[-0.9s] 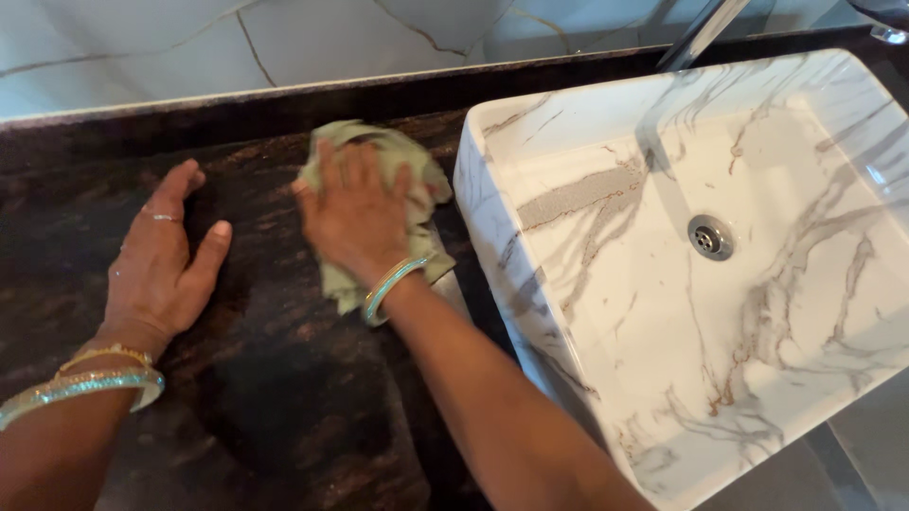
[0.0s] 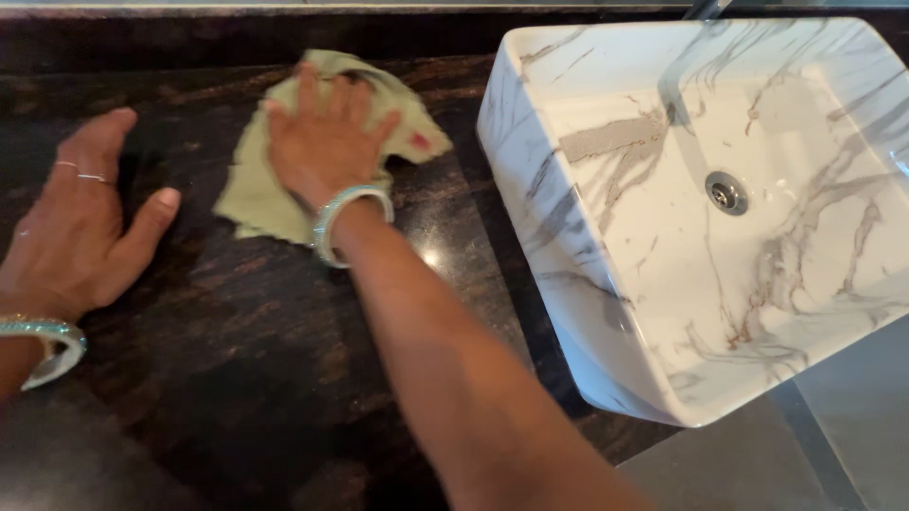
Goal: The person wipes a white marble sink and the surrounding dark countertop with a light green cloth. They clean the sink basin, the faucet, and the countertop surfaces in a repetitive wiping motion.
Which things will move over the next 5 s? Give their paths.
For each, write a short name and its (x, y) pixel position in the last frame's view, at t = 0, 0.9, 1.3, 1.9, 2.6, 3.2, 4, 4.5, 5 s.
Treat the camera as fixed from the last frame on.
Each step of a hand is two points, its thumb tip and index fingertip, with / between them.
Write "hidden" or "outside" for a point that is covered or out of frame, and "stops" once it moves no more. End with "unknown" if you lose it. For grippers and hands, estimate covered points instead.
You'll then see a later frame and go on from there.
light green cloth: (327, 149) (222, 192) (66, 193) (132, 281) (127, 328) (79, 303) outside (377, 431) (447, 426)
left hand: (169, 199)/(114, 119) (38, 201)/outside outside outside outside outside outside (288, 423)/(236, 359) (356, 412)/(299, 345)
right hand: (275, 111)/(312, 68) (141, 179)/(145, 119) outside (47, 323)/outside (41, 387)/outside outside outside (343, 446)/(325, 373) (421, 433)/(461, 360)

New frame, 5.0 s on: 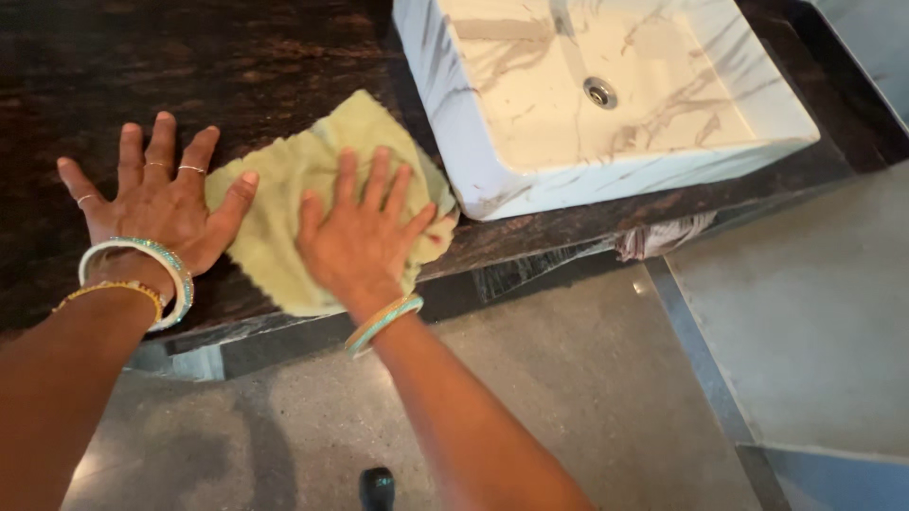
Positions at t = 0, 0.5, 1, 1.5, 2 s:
light green cloth: (334, 206) (257, 236) (427, 253) (520, 257) (439, 272)
left hand: (250, 179)/(204, 127) (237, 170)/(219, 131) (402, 203)/(361, 166) (464, 215)/(447, 185) (287, 219)/(262, 195)
right hand: (307, 198)/(347, 150) (173, 284)/(197, 207) (412, 291)/(390, 265) (529, 270)/(491, 269) (451, 278)/(403, 293)

